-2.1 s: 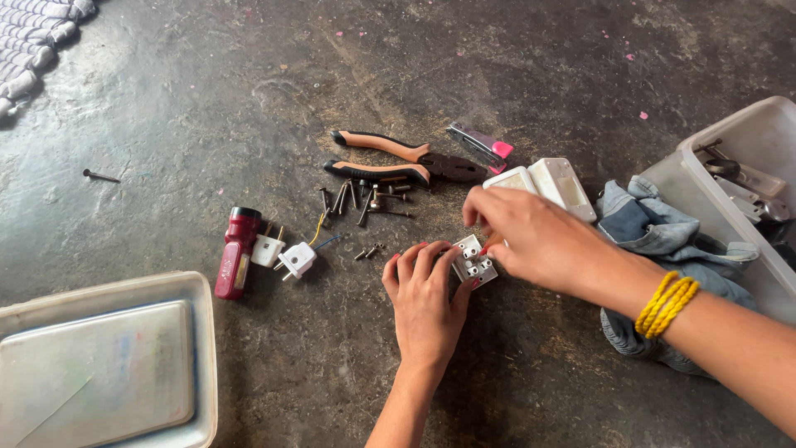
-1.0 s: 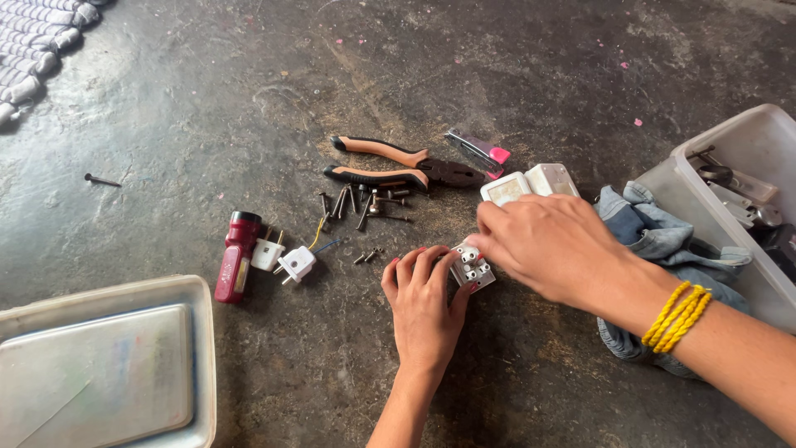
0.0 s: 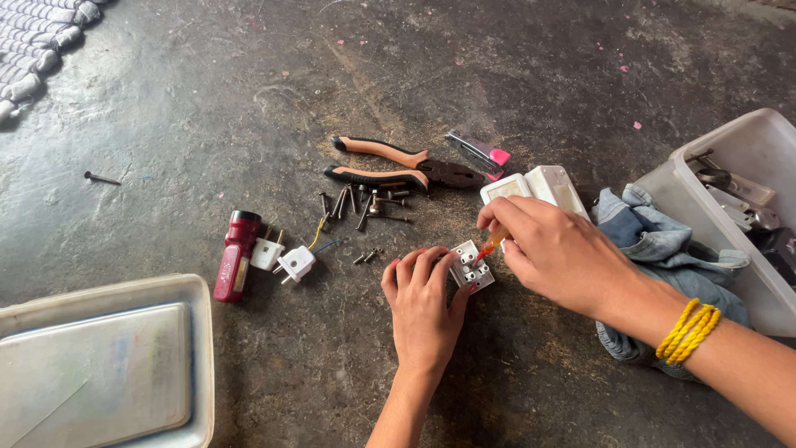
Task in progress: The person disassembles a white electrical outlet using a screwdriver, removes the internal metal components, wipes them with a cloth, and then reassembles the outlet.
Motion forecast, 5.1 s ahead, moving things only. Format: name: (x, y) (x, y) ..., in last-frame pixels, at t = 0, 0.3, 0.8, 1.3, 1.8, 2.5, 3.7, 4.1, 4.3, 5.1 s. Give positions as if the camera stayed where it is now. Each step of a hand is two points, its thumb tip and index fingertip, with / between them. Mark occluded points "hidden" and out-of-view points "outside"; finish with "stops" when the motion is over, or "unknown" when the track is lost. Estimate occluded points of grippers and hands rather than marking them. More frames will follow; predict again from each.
red and amber screwdriver: (493, 243) (487, 250) (484, 247) (510, 225) (511, 221) (514, 293) hidden (497, 279) stops
white square outlet terminal block: (471, 264) (471, 264) (469, 263) (472, 261) (462, 258) (454, 254) (475, 264) (532, 224) (529, 239) (518, 248)
left hand: (467, 289)/(450, 254) (465, 289)/(450, 254) (463, 290)/(449, 253) (468, 287)/(451, 251) (463, 278)/(440, 246) (454, 277)/(431, 244) (473, 281)/(458, 261) (409, 273)/(407, 259) (458, 287)/(451, 276) (455, 296)/(451, 286)
right hand: (500, 239)/(490, 217) (493, 243)/(494, 235) (491, 250)/(489, 227) (522, 213)/(526, 211) (541, 207)/(535, 203) (527, 266)/(530, 266) (492, 259)/(482, 258) (542, 226)/(529, 228) (541, 239)/(528, 240) (533, 246)/(519, 248)

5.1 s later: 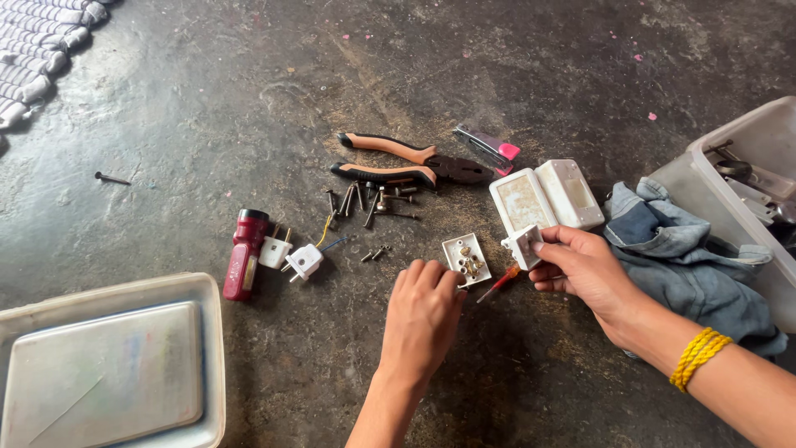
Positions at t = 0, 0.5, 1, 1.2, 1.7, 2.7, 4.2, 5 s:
white square outlet terminal block: (524, 246) (515, 253) (511, 253) (509, 257) (504, 258) (430, 281) hidden (432, 279)
left hand: (459, 296)/(455, 286) (471, 289)/(459, 288) (450, 287)/(454, 285) (431, 278)/(429, 281) (400, 270)/(389, 268) (418, 305)/(421, 259) (440, 244)/(436, 242) (431, 237)/(429, 238)
right hand: (539, 245)/(524, 247) (529, 250)/(517, 252) (525, 251)/(515, 254) (524, 255)/(514, 258) (518, 257)/(508, 258) (516, 296)/(498, 269) (506, 280)/(481, 251) (520, 290)/(496, 264)

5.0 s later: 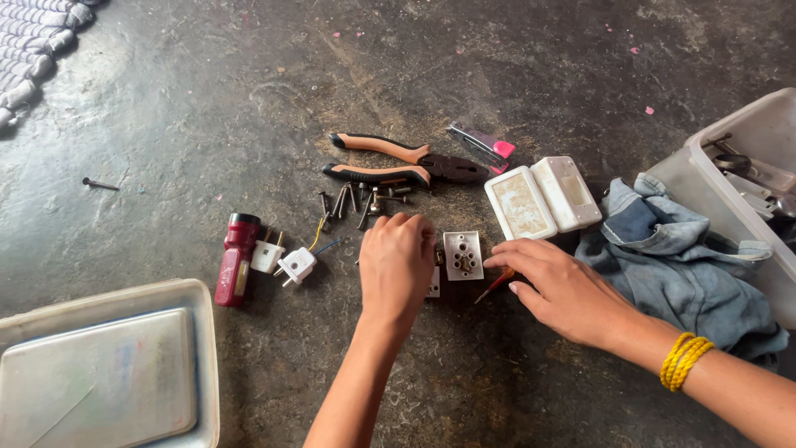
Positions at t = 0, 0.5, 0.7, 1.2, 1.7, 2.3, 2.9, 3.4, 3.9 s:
white outlet faceplate: (463, 255) (459, 254) (456, 259) (466, 247) (472, 269) (465, 263) (501, 250) (582, 273) (600, 267)
blue-grey cloth: (679, 265) (679, 265) (679, 265) (679, 265) (679, 265) (679, 265) (684, 268) (694, 277) (706, 259)
left hand: (427, 237)/(425, 237) (422, 267)/(417, 243) (438, 267)/(434, 248) (468, 273)/(466, 271) (464, 252)/(461, 249) (461, 282)/(452, 245) (499, 261)/(492, 243) (555, 250)/(582, 247) (589, 251)/(603, 244)
right hand: (518, 290)/(493, 263) (504, 302)/(464, 272) (508, 303)/(469, 275) (527, 287)/(495, 254) (525, 293)/(494, 262) (561, 285)/(546, 257) (642, 269)/(636, 231) (696, 248)/(712, 236) (641, 252)/(641, 214)

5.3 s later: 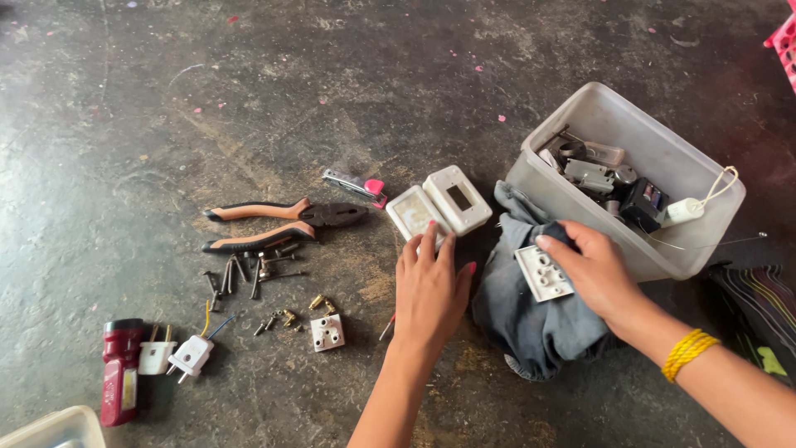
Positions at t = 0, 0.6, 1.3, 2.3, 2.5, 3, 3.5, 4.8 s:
white outlet faceplate: (545, 271) (507, 282) (492, 278) (491, 284) (488, 283) (496, 270) (481, 274) (490, 273)
blue-grey cloth: (537, 294) (525, 291) (518, 292) stops
left hand: (472, 264)/(449, 229) (496, 284)/(487, 269) (477, 274)/(473, 258) (491, 291)/(485, 266) (482, 286)/(476, 264) (489, 281)/(472, 241) (464, 276)/(464, 254) (490, 279)/(477, 254)
right hand: (540, 241)/(536, 249) (508, 253)/(495, 250) (503, 268)/(483, 257) (491, 260)/(482, 255) (497, 264)/(478, 257) (511, 245)/(497, 249) (504, 252)/(481, 253) (511, 252)/(498, 242)

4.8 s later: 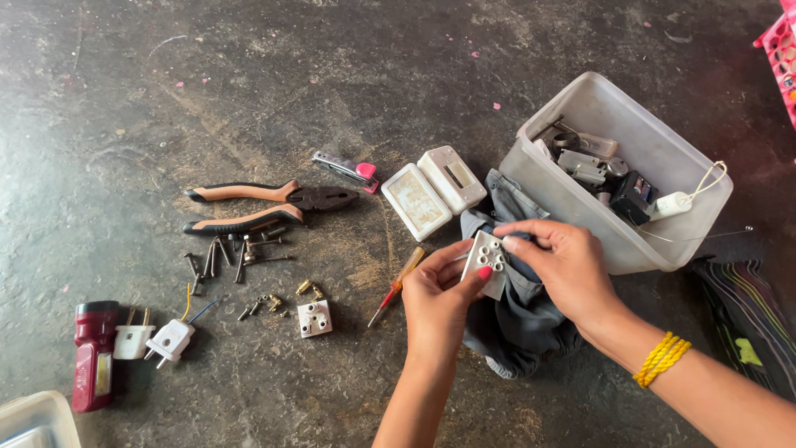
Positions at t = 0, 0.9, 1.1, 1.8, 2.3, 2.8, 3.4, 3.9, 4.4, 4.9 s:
white outlet faceplate: (488, 264) (485, 286) (486, 285) (500, 269) (474, 257) (483, 253) (471, 257) (476, 253) (470, 250) (489, 262)
left hand: (488, 271)/(475, 245) (487, 283)/(484, 258) (488, 290)/(484, 261) (516, 292)/(473, 232) (497, 284)/(461, 234) (503, 287)/(464, 232) (463, 259)/(455, 249) (478, 261)/(457, 231) (479, 266)/(450, 246) (498, 281)/(475, 253)
right hand: (510, 243)/(497, 233) (492, 252)/(484, 250) (505, 262)/(487, 247) (510, 239)/(499, 243) (507, 262)/(492, 245) (505, 249)/(483, 246) (526, 237)/(517, 218) (494, 253)/(486, 244) (541, 214)/(517, 214) (500, 241)/(476, 236)

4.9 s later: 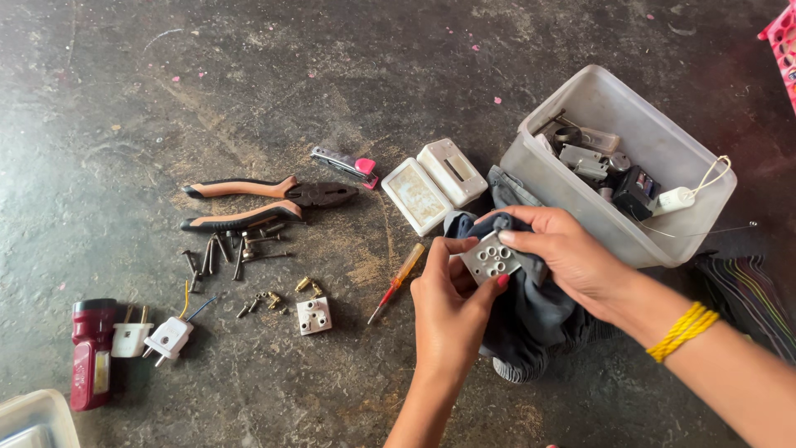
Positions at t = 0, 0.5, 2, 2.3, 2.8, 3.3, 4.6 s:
white outlet faceplate: (490, 259) (498, 266) (479, 240) (478, 234) (505, 259) (450, 233) hidden
blue-grey cloth: (527, 286) (532, 288) (527, 285) (524, 285) (525, 293) (523, 284) (509, 266)
left hand: (499, 278)/(476, 250) (505, 285)/(486, 251) (493, 270)/(462, 226) (488, 269)/(464, 223) (502, 297)/(494, 250) (439, 235)/(440, 247) (458, 266)/(463, 260)
right hand: (502, 237)/(477, 232) (507, 247)/(498, 239) (521, 212)/(510, 211) (466, 255)/(482, 206) (494, 259)/(482, 258) (537, 202)/(525, 213) (488, 283)/(443, 262)

